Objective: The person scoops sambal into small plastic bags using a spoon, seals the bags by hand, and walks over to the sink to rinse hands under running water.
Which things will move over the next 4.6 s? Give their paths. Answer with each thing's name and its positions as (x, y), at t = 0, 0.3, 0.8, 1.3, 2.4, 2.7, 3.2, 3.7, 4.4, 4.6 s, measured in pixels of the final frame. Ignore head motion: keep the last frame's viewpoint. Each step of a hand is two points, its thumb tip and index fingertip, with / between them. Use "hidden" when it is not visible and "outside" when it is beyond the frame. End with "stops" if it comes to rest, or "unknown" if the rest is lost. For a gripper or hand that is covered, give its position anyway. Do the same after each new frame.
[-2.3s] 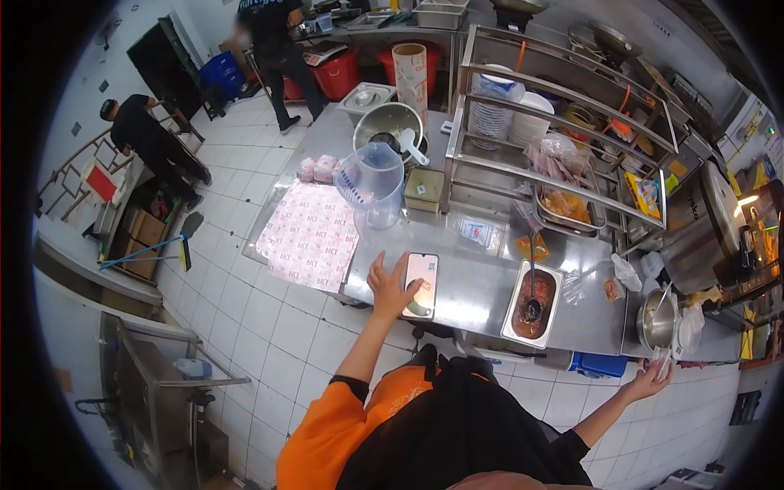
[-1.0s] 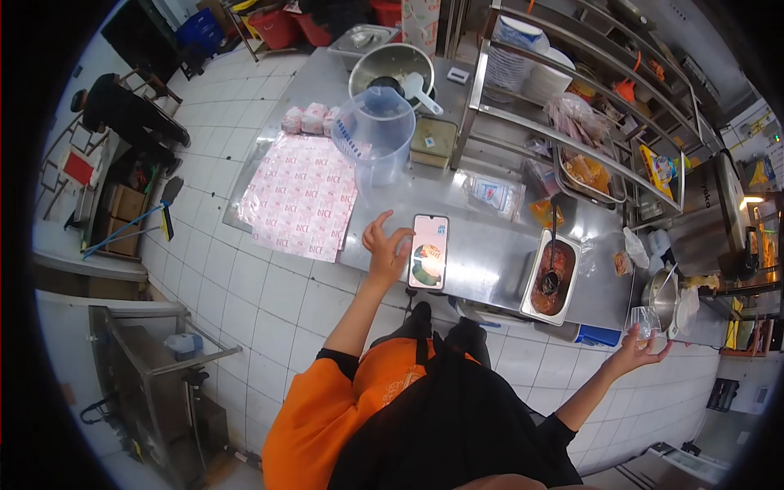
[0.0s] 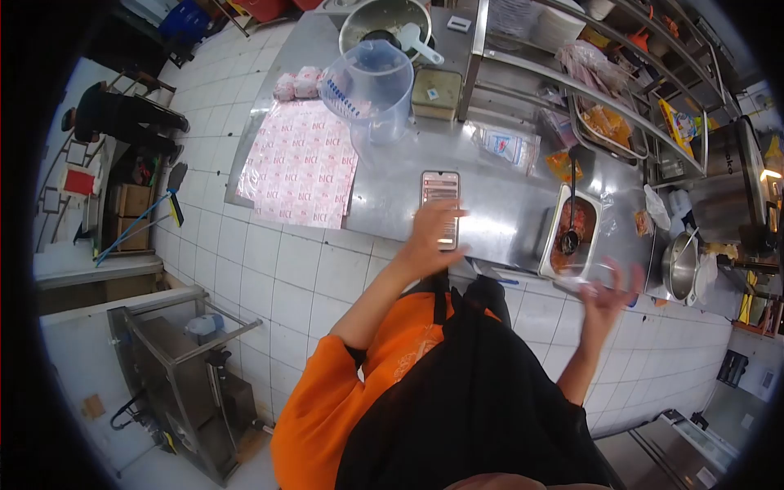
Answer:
small clear zip bag: (576, 285) (473, 281) (458, 267) (550, 273) (552, 273) (560, 295) (586, 281) (592, 306) (542, 303) (525, 301)
left hand: (465, 248)/(464, 225) (468, 282)/(466, 275) (432, 252)/(421, 224) (462, 211)/(436, 163) (532, 262)/(528, 250) (560, 290)/(556, 293) (571, 295)/(568, 302) (585, 311)/(604, 285) (534, 315)/(554, 293) (523, 319)/(545, 280)
right hand: (580, 285)/(630, 262) (488, 283)/(521, 227) (474, 285)/(479, 280) (549, 284)/(554, 282) (574, 294)/(574, 287) (574, 300)/(572, 294) (598, 291)/(599, 294) (600, 318)/(596, 309) (525, 352)/(527, 309) (515, 348)/(507, 308)

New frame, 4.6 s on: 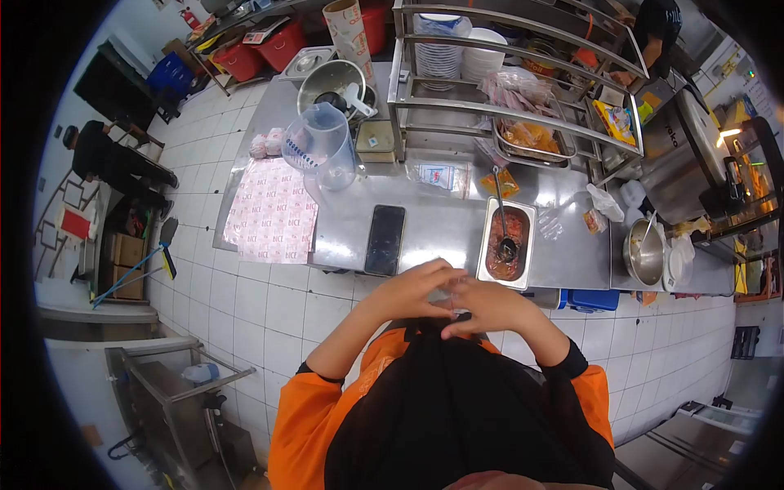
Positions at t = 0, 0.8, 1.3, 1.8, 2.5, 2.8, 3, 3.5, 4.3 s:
small clear zip bag: (451, 298) (498, 307) (495, 322) (515, 337) (448, 305) outside outside outside (460, 454)
black long-handled spoon: (502, 214) (502, 214) (502, 214) (502, 214) (499, 210) (509, 223) (526, 239) (530, 263) (538, 255)
left hand: (451, 313)/(465, 276) (511, 324)/(517, 284) (511, 337)/(478, 294) (526, 337)/(524, 305) (461, 314)/(450, 277) outside/(541, 489) (356, 485)/(552, 476) outside (429, 486)/(517, 466)
right hand: (446, 339)/(441, 308) (504, 349)/(508, 323) (518, 340)/(500, 318) (540, 364)/(518, 338) (499, 210)/(509, 187) (496, 196)/(502, 187) (533, 220)/(534, 225) (549, 257)/(541, 261) (564, 247)/(551, 253)

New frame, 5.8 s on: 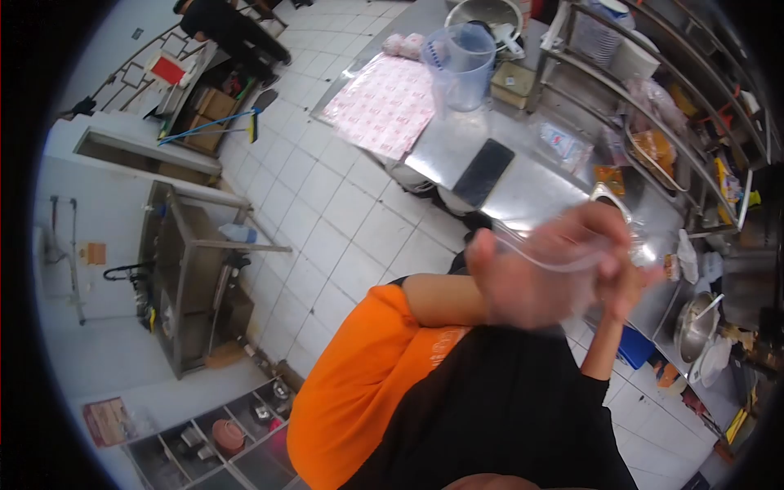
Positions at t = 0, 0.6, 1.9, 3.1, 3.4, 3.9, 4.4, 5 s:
small clear zip bag: (545, 279) (526, 212) (528, 187) (628, 209) (633, 203) (632, 202) (627, 204) (626, 204)
black long-handled spoon: hidden (620, 258) (628, 253) (703, 220) (710, 218) (696, 206) (687, 211) (682, 219)
left hand: (460, 237)/(622, 228) (499, 185)/(546, 174) (513, 168)/(537, 157) (635, 223)/(641, 186) (637, 216)/(641, 179) stops
right hand: (639, 269)/(628, 267) (652, 264)/(638, 265) (659, 258)/(644, 261) (745, 235)/(726, 234) (737, 216)/(720, 224) (708, 196)/(705, 205) (692, 200)/(697, 216) (680, 217)/(688, 227)

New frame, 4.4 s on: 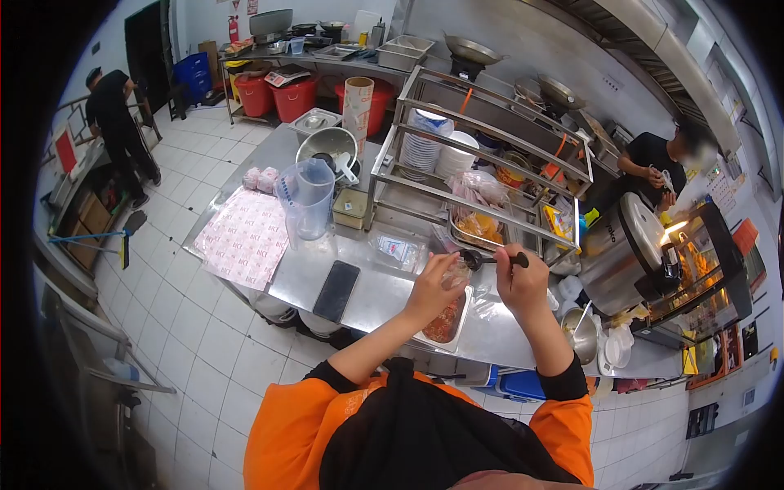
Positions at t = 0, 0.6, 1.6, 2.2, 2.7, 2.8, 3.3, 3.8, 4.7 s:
small clear zip bag: (453, 277) (453, 277) (427, 270) (461, 323) (477, 335) (477, 336) (463, 335) (524, 312) (523, 312)
black long-handled spoon: (490, 260) (488, 267) (461, 287) stops
left hand: (465, 285)/(459, 255) (463, 287)/(455, 258) (413, 251)/(427, 239) (463, 296)/(462, 297) (488, 326)/(487, 326) (488, 329)/(487, 329) (457, 326)/(456, 323) (442, 284)/(446, 279) (383, 263)/(386, 250)
right hand: (494, 251)/(502, 259) (488, 266)/(497, 270) (476, 284)/(484, 268) (489, 311)/(493, 308) (500, 335)/(508, 333) (501, 339)/(510, 339) (493, 336)/(500, 334) (549, 316)/(563, 317) (490, 324)/(490, 324)

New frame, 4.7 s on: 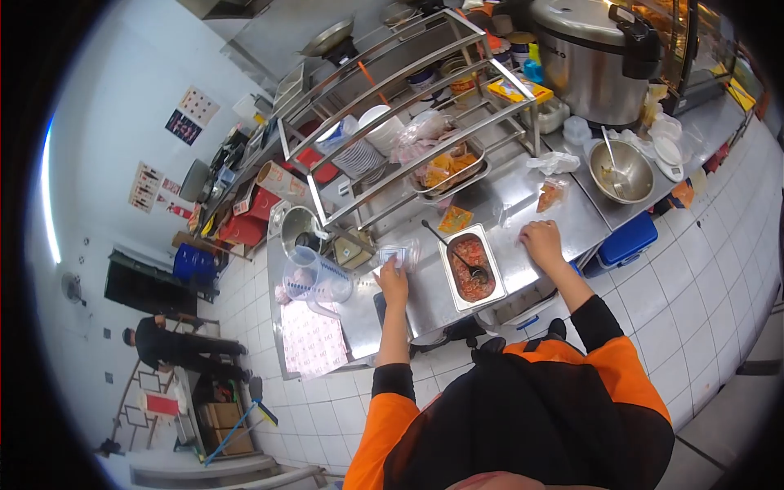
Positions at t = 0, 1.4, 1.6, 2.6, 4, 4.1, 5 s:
small clear zip bag: (519, 235) (488, 297) (480, 301) (460, 337) (408, 316) (403, 318) (411, 320)
black long-handled spoon: (456, 252) (456, 252) (456, 252) hidden (461, 254) (468, 256) (499, 276)
left hand: (402, 268)/(395, 257) (486, 310)/(474, 314) (479, 312)/(474, 319) (485, 336)/(478, 300) (435, 327)/(410, 303) (432, 325)/(408, 304) (440, 330)/(420, 308)
right hand: (524, 238)/(525, 237) (486, 308)/(484, 300) (484, 315)/(483, 311) (474, 355)/(476, 335) (445, 239)/(447, 231) (452, 235)/(454, 228) (509, 271)/(506, 276)

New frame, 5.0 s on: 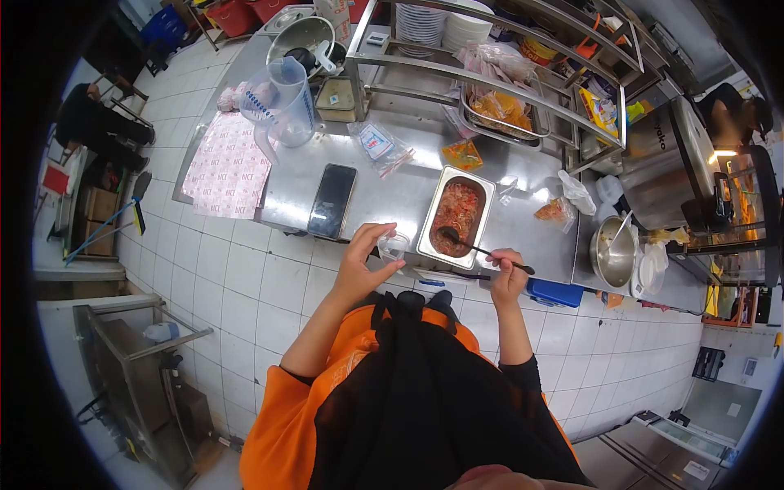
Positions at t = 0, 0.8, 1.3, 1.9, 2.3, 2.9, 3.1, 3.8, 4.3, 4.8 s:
black long-handled spoon: (483, 250) (486, 238) (488, 231) (487, 236) (490, 231) (480, 246) (484, 249) (491, 237) (492, 236) (504, 227)
left hand: (397, 265)/(395, 227) (391, 266)/(385, 228) (391, 262)/(382, 222) (399, 257)/(391, 216) (389, 257)/(381, 216) (391, 258)/(381, 220) (392, 258)/(382, 220) (390, 260)/(384, 219) (392, 257)/(385, 214) (406, 246)/(401, 204)
right hand: (501, 257)/(490, 256) (518, 231)/(504, 234) (510, 226)/(498, 231) (521, 234)/(508, 237) (525, 229)/(512, 231) (505, 242)/(492, 245) (512, 245)/(498, 249) (525, 234)/(511, 236) (527, 235)/(513, 236) (539, 231)/(524, 231)

